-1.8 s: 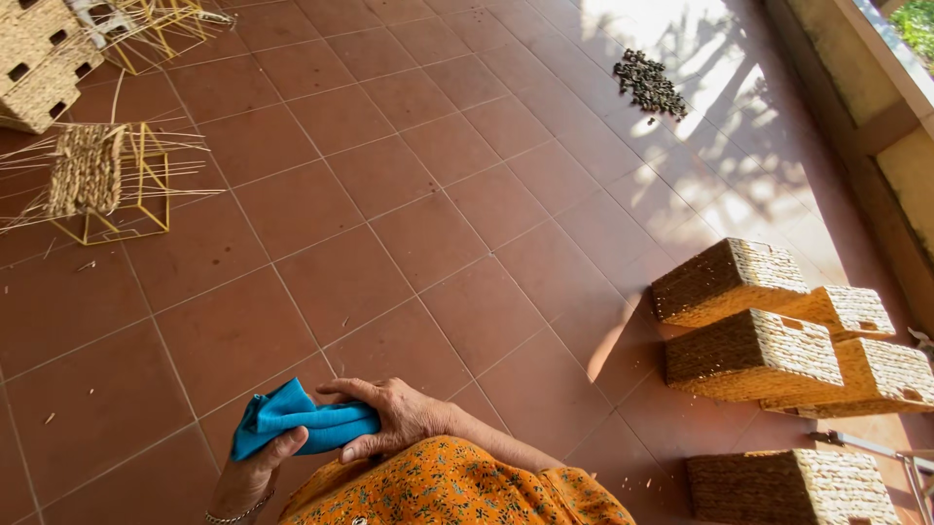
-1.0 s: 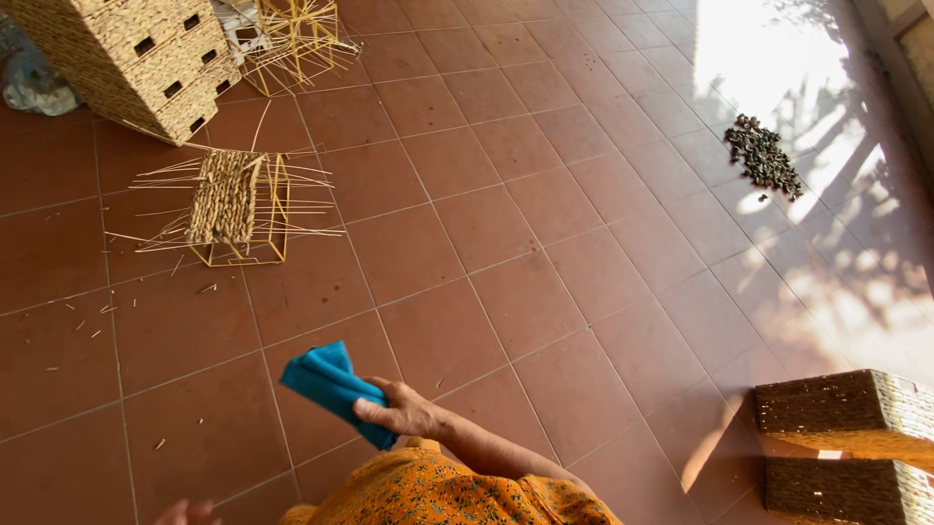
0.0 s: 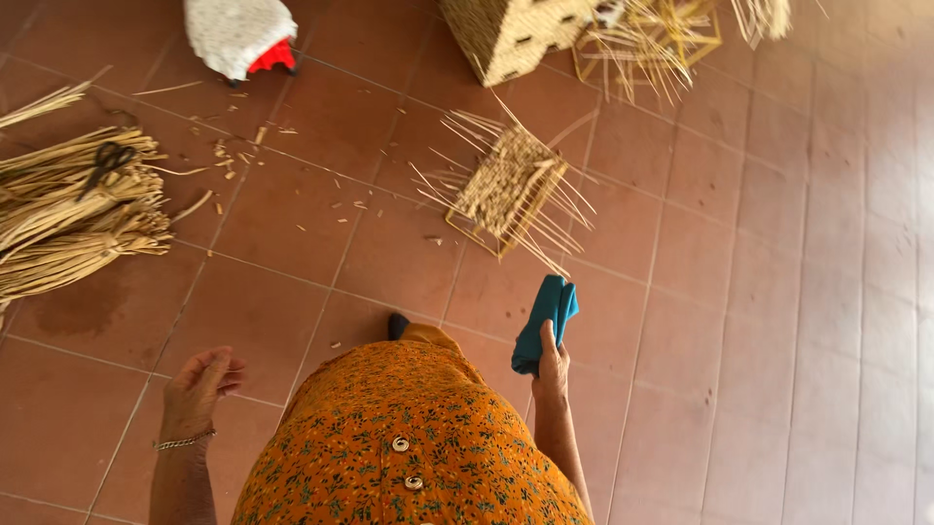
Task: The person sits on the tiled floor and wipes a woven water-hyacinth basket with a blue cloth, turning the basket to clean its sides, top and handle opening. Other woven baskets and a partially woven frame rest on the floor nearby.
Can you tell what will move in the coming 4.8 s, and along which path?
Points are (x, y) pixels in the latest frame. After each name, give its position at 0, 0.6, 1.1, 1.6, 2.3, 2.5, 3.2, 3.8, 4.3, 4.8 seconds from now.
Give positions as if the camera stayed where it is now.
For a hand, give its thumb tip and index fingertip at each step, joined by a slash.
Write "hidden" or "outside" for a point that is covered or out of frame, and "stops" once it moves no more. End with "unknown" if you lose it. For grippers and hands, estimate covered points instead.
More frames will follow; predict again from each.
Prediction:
blue cloth: (544, 321) (452, 176) (507, 130) (567, 17) (566, 5) (566, 23) (430, 146) (438, 152) (418, 99) (443, 141)
rectangular woven basket with handle opening: hidden hidden outside outside outside outside (374, 68) (388, 103) (391, 114) (396, 114)
left hand: (226, 351)/(231, 351) (138, 178)/(145, 182) (215, 11)/(222, 21) outside outside outside (364, 15)/(368, 14) (381, 64)/(398, 50) (385, 62)/(391, 64) (400, 57)/(408, 62)
right hand: (548, 323)/(534, 325) (441, 177)/(440, 187) (505, 121)/(499, 127) (559, 10)/(557, 23) (546, 3)/(556, 16) (531, 20)/(552, 38) (413, 137)/(421, 149) (425, 142)/(436, 156) (396, 103)/(422, 99) (423, 148)/(445, 144)

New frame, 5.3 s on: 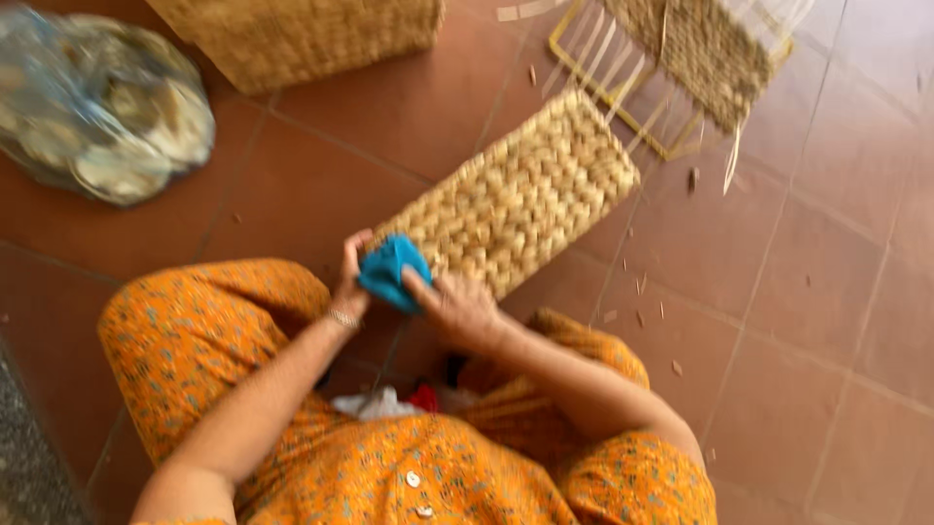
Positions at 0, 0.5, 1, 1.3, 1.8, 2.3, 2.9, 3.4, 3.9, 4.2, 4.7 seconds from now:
blue cloth: (394, 271) (516, 196) (479, 201) (554, 168) (560, 160) (393, 295) (500, 173) (550, 140) (365, 287) (497, 164) (399, 262)
rectangular woven basket with handle opening: (504, 204) (501, 228) (498, 234) (498, 232) (519, 221) (517, 211) (493, 223) (487, 225) (497, 216) (497, 221) (509, 212)
left hand: (395, 240)/(375, 208) (378, 234)/(367, 217) (378, 249)/(361, 227) (379, 245)/(364, 229) (422, 251)/(378, 214) (374, 232)/(356, 211) (356, 223)/(356, 207) (349, 231)/(348, 215) (347, 225)/(350, 213) (358, 224)/(361, 211) (360, 216)/(365, 204)
right hand: (436, 306)/(407, 266) (528, 222)/(533, 185) (491, 227)/(485, 186) (554, 203)/(571, 163) (595, 190)/(582, 149) (415, 328)/(405, 292) (508, 207)/(517, 184) (565, 174)/(562, 140) (391, 315)/(378, 287) (526, 195)/(514, 160) (431, 304)/(419, 257)

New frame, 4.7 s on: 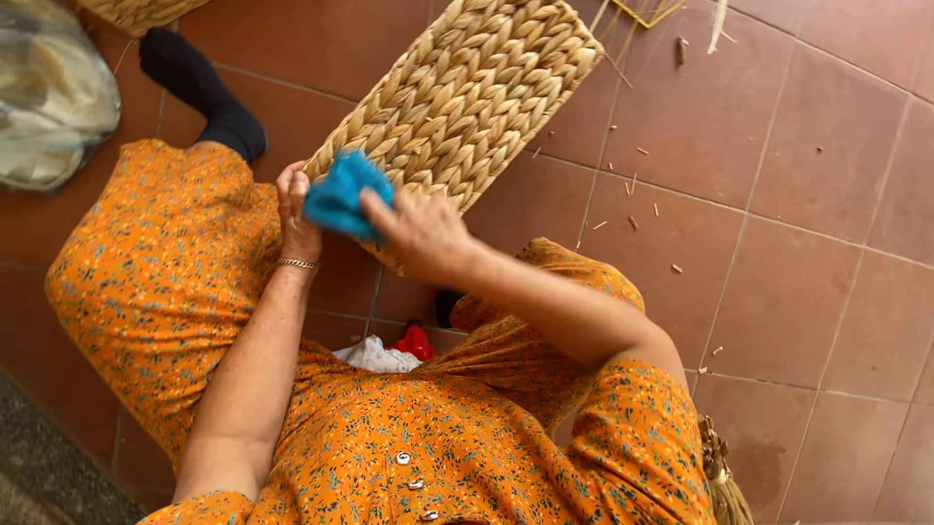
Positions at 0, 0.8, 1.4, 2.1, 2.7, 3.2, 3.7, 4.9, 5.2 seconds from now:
blue cloth: (347, 195) (349, 206) outside outside (336, 171) (435, 101) (473, 48) (261, 240) (532, 60)
rectangular woven basket with handle opening: (452, 117) (443, 103) (439, 119) (434, 135) (447, 158) (373, 194) (371, 205) (368, 198) (393, 207)
left hand: (295, 153)/(302, 140) (336, 149)/(302, 127) (336, 153)/(311, 137) (285, 153)/(321, 142) (261, 165)/(304, 143) (236, 156)/(226, 118) (239, 185)/(233, 163) (262, 206)/(228, 165) (256, 214)/(245, 173)
right hand: (395, 235)/(366, 187) (398, 226)/(366, 187) outside (583, 39)/outside (381, 226)/(380, 160) (437, 152)/(446, 108) (487, 107)/(509, 54) (317, 281)/(300, 235) (514, 81)/(555, 45)

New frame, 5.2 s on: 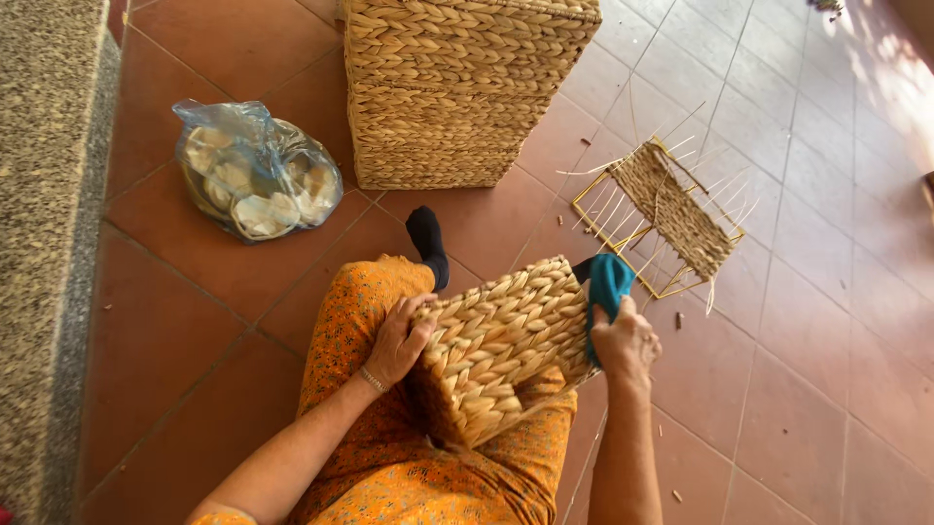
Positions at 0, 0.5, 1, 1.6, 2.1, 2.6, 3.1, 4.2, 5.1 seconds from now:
blue cloth: (607, 295) (473, 303) (406, 356) (516, 299) (595, 274) (457, 334) (415, 368) (561, 281) (584, 278)
left hand: (429, 315)/(432, 290) (421, 298)/(436, 289) (415, 301)/(436, 293) (402, 305)/(426, 299) (408, 303)/(430, 297) (401, 313)/(423, 308) (396, 300)/(428, 298) (404, 307)/(426, 302) (407, 300)/(432, 295)
right hand: (594, 302)/(622, 292) (498, 341)/(503, 307) (425, 406)/(434, 360) (520, 342)/(531, 307) (579, 291)/(606, 276) (495, 375)/(484, 341) (450, 413)/(452, 372) (557, 314)/(581, 292) (561, 307)/(596, 290)

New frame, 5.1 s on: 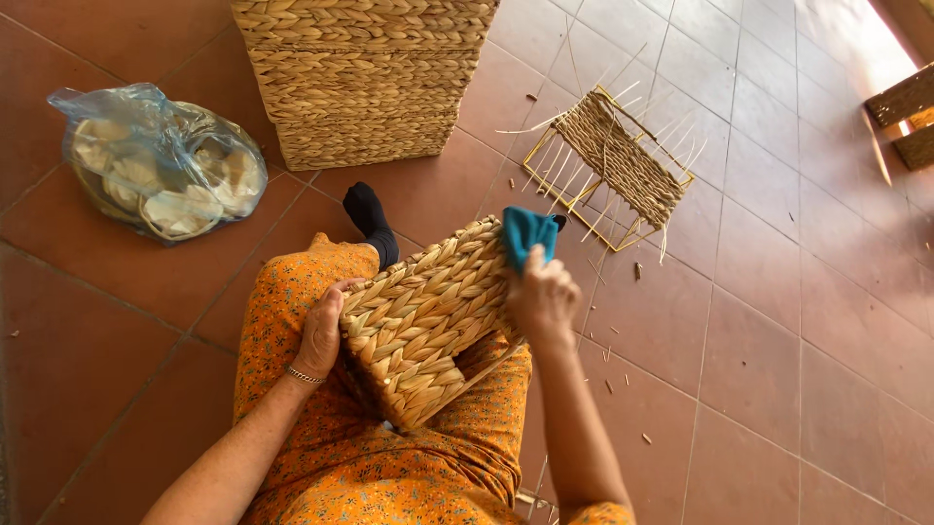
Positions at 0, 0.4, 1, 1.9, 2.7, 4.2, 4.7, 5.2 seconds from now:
blue cloth: (528, 238) (390, 309) (360, 345) (423, 276) (489, 280) (517, 220) (347, 295) (524, 215)
rectangular woven basket with handle opening: (435, 318) (453, 310) (451, 302) (449, 314) (383, 346) (421, 281) (428, 271) (420, 275)
left hand: (336, 283)/(368, 274) (340, 285)/(366, 275) (333, 284)/(362, 268) (355, 273)/(364, 263) (254, 319)/(264, 308) (298, 252)/(337, 255) (314, 276)/(292, 263) (319, 270)/(292, 253)
right hand: (508, 270)/(542, 249) (419, 335)/(417, 309) (393, 388)/(393, 347) (444, 310)/(451, 276) (486, 291)/(483, 286) (515, 221)/(529, 205) (379, 325)/(371, 300) (520, 239)/(535, 218)

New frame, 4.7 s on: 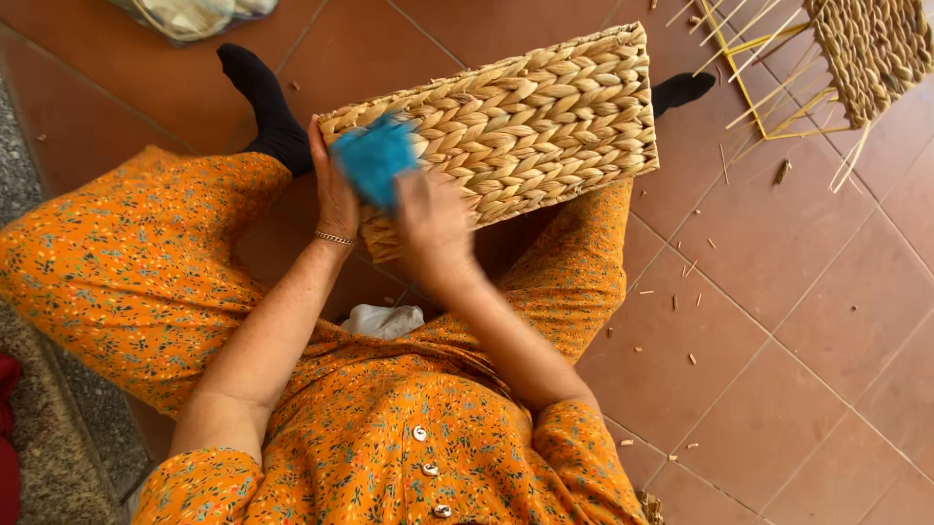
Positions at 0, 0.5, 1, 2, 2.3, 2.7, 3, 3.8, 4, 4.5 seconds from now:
blue cloth: (375, 159) (656, 66) (437, 159) (659, 37) (383, 128) (539, 128) (574, 129) (581, 154) (373, 221) (416, 210)
left hand: (333, 126)/(312, 95) (335, 123)/(304, 86) (325, 128)/(307, 89) (315, 121)/(310, 81) (316, 120)/(311, 81) (316, 118)/(309, 79) (320, 110)/(303, 71) (328, 114)/(317, 95) (329, 119)/(308, 92) (414, 196)/(398, 140)
right hand: (413, 204)/(404, 172) (636, 106)/(673, 75) (479, 203)/(470, 169) (640, 66)/(686, 27) (434, 178)/(429, 132) (567, 170)/(572, 138) (562, 163)/(591, 142) (568, 191)/(595, 162) (388, 267)/(393, 224) (526, 196)/(527, 184)

